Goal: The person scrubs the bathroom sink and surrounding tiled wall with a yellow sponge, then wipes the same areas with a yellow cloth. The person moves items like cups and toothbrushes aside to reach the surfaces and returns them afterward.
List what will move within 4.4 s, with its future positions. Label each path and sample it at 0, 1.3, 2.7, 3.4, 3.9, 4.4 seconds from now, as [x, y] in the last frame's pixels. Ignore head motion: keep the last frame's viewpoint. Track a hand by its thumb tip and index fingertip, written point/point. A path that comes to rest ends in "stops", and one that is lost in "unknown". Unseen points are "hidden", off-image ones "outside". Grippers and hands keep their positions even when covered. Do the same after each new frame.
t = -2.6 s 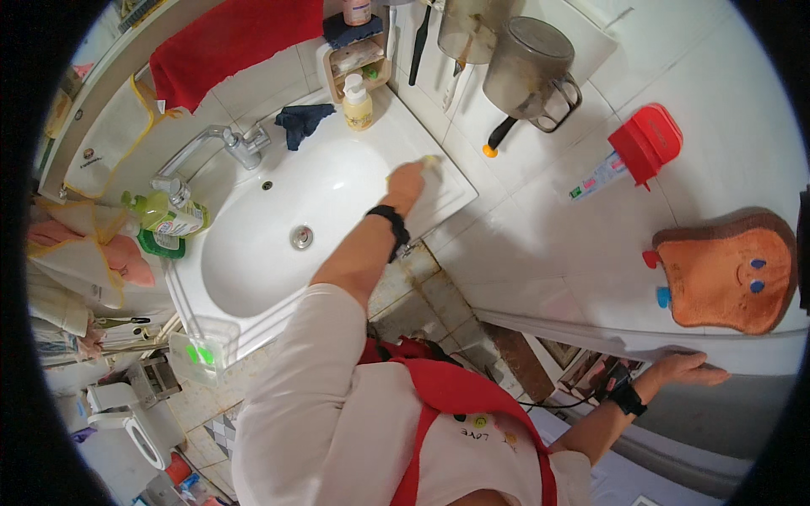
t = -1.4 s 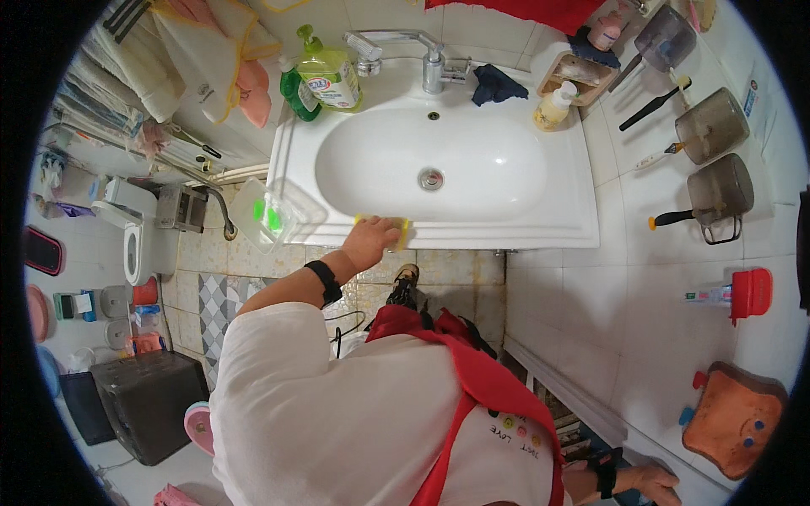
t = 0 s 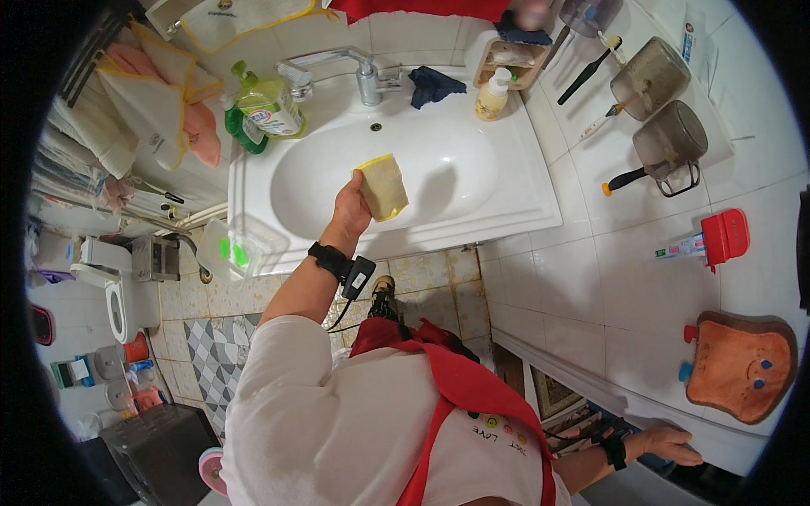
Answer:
yellow sponge: [382, 187] [479, 186] [439, 84] stops
clear plastic container with green pieces: [235, 250] [235, 250] [236, 250] [229, 277] [276, 334] [336, 308]
left hand: [355, 171]/[376, 169] [468, 167]/[478, 170] [226, 257]/[204, 265] [226, 308]/[223, 312] [276, 355]/[273, 357] [331, 330]/[328, 331]
right hand: [693, 433]/[702, 456] [689, 436]/[698, 460] [689, 431]/[700, 454] [482, 299]/[497, 277] [310, 277]/[295, 264] [362, 311]/[362, 303]

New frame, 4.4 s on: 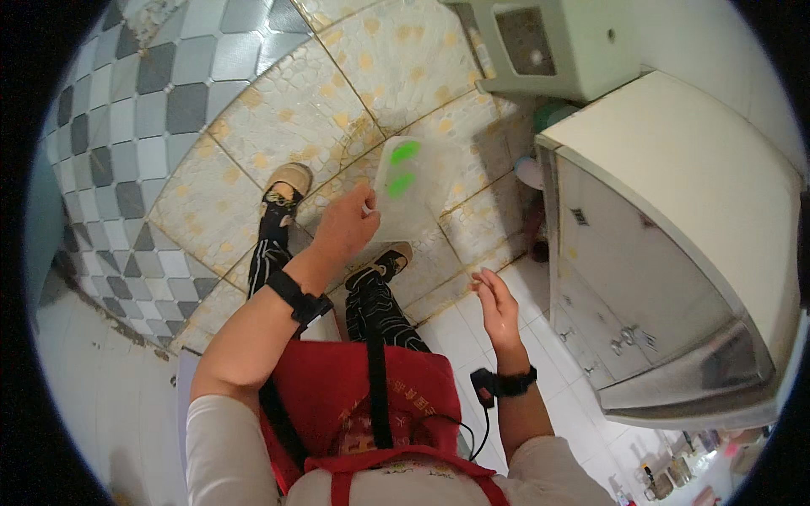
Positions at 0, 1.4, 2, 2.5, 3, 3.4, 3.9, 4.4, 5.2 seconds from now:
clear plastic container with green pieces: [415, 183] [500, 143] hidden hidden hidden hidden hidden hidden hidden
left hand: [373, 214]/[365, 206] [336, 193]/[336, 178] [217, 300]/[219, 286] [544, 448]/[530, 396] [553, 464]/[555, 418] [466, 478]/[471, 454] outside/[483, 505] outside unknown
right hand: [480, 289]/[483, 268] [502, 175]/[484, 169] [495, 351]/[484, 356] [455, 411]/[454, 409] [270, 421]/[267, 419] [273, 451]/[267, 446] [281, 462]/[281, 458] [391, 484]/[394, 484] [423, 464]/[426, 467]

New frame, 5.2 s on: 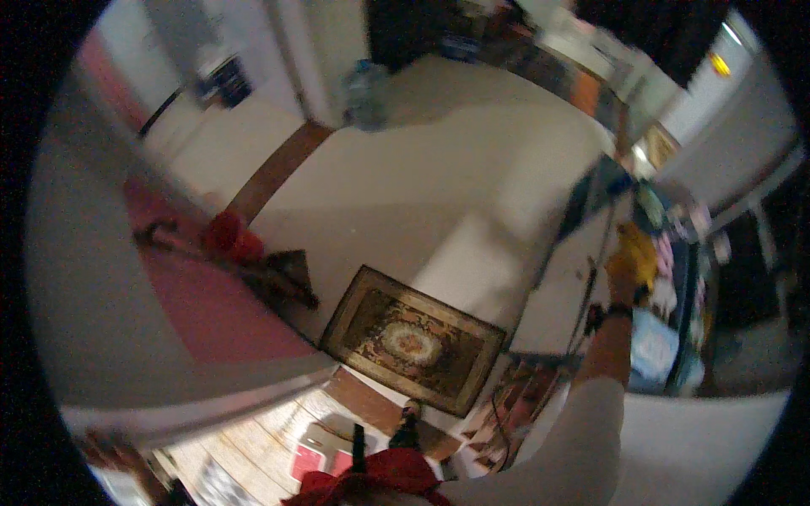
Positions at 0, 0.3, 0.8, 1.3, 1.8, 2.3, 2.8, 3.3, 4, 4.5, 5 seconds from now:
yellow cloth: [637, 253] [629, 253] [493, 333] outside hidden outside [143, 505] [126, 483] [109, 434] stops
right hand: [615, 270]/[623, 258] [619, 249]/[619, 237] [539, 300]/[536, 283] outside outside [174, 489]/[174, 487] [127, 468]/[131, 467] [114, 429]/[119, 427] [118, 381]/[120, 379] [134, 428]/[131, 409] [135, 416]/[136, 404]

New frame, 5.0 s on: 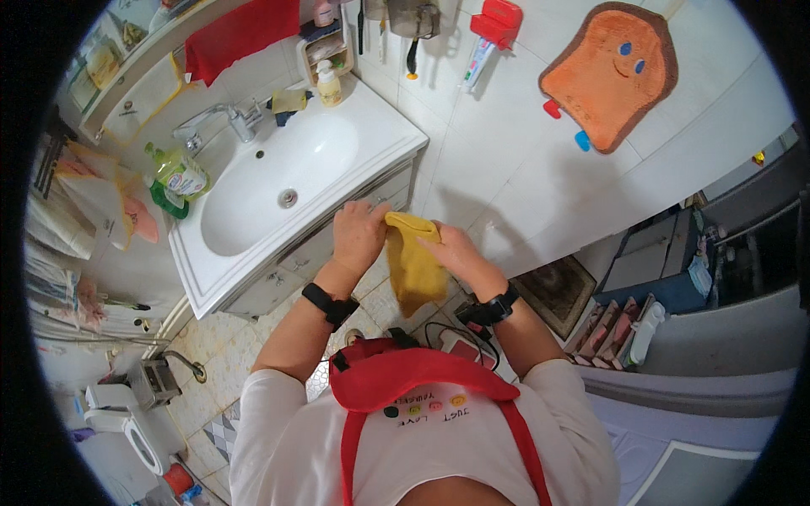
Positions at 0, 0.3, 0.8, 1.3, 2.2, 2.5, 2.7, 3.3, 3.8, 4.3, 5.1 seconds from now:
yellow cloth: [413, 259] [424, 201] [451, 133] [459, 84] [510, 104] [505, 100] [500, 99] [603, 35] [526, 175] [523, 107] [531, 110]
orange toast-shaped hand towel: [609, 76] [609, 76] [609, 76] [609, 76] [612, 69] [613, 66] [607, 60] [732, 161] [726, 161] [715, 146] [700, 126]
left hand: [385, 219]/[386, 208] [403, 188]/[404, 185] [458, 135]/[462, 124] [505, 95]/[498, 75] [562, 124]/[557, 107] [558, 116]/[553, 92] [558, 114]/[550, 91] [694, 75]/[689, 40] [557, 199]/[558, 190] [586, 128]/[580, 98] [571, 128]/[572, 96]
right hand: [423, 243]/[427, 228] [417, 190]/[419, 178] [595, 204]/[611, 187] [599, 218]/[618, 204] [595, 215]/[604, 200] [612, 182]/[637, 164] [608, 144]/[623, 132] [742, 200]/[738, 187] [737, 197]/[737, 189] [737, 195]/[735, 174] [731, 179]/[727, 177]

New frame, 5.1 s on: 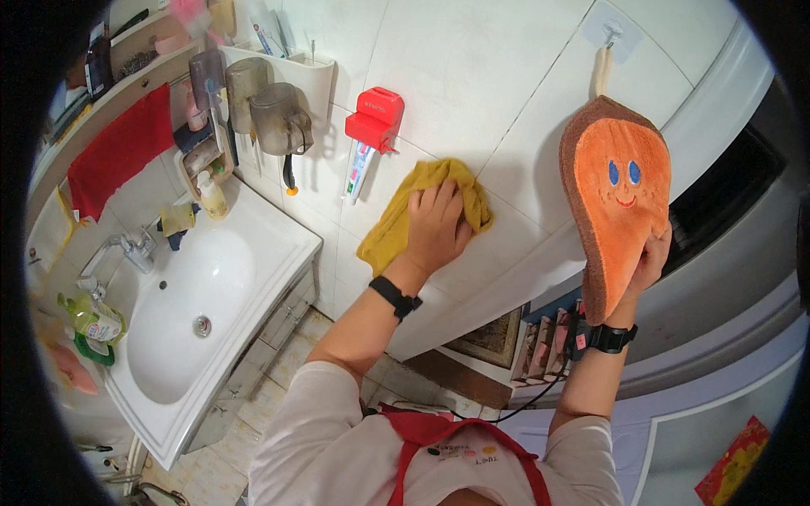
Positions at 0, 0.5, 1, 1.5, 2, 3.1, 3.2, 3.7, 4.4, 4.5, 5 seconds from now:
yellow cloth: [424, 209] [425, 203] [427, 196] [423, 206] [419, 204] [544, 199] [663, 176] [551, 257] [487, 262] [565, 182] outside
orange toast-shaped hand towel: [618, 199] [614, 196] [612, 195] [608, 194] [605, 190] [497, 182] stops
left hand: [470, 216]/[467, 182] [466, 212]/[467, 181] [465, 208]/[466, 178] [460, 216]/[464, 189] [457, 214]/[463, 188] [570, 172]/[569, 128] [694, 92]/[693, 57] [561, 247]/[580, 222] [462, 204]/[449, 150] [530, 133]/[500, 27] outside
right hand: [650, 226]/[645, 224] [649, 230]/[645, 222] [645, 230]/[645, 222] [640, 229]/[642, 222] [635, 227]/[636, 222] [508, 308]/[531, 279] [628, 266]/[652, 240] [531, 296]/[534, 291] [517, 354]/[530, 305] [597, 301]/[627, 246] outside

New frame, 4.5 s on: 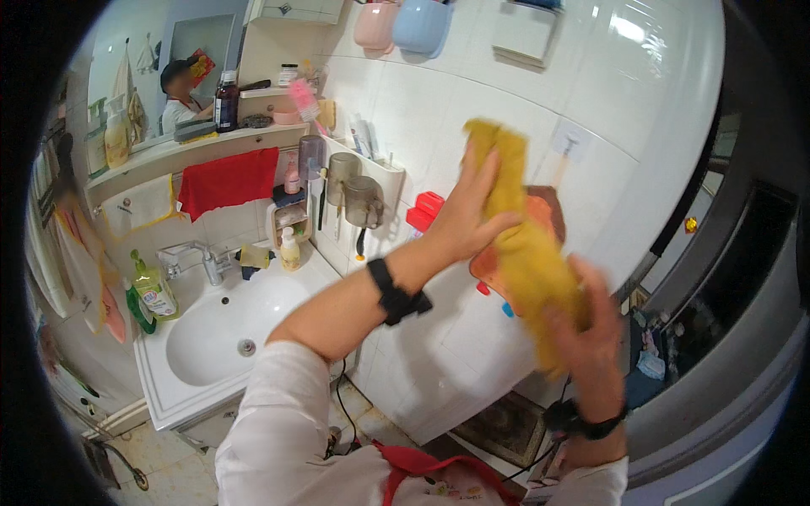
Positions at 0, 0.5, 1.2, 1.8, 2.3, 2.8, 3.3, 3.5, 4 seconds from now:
yellow cloth: [521, 240] [436, 109] [407, 107] [419, 137] [444, 149] [419, 119] [413, 121] [411, 121] [418, 111]
thin white stick: hidden hidden [381, 148] [394, 154] [407, 159] [385, 137] [384, 144] [384, 147] [384, 153]
left hand: [510, 218]/[490, 154] [427, 109]/[413, 75] [389, 104]/[376, 94] [400, 122]/[387, 112] [420, 135]/[406, 131] [393, 79]/[395, 84] [408, 67]/[420, 65] [398, 72]/[411, 73] [374, 114]/[374, 118]
right hand: [546, 313]/[560, 272] [464, 118]/[466, 116] [432, 104]/[425, 104] [452, 141]/[447, 138] [486, 141]/[477, 136] [466, 107]/[463, 101] [416, 101]/[422, 75] [403, 98]/[407, 88] [432, 97]/[429, 90]

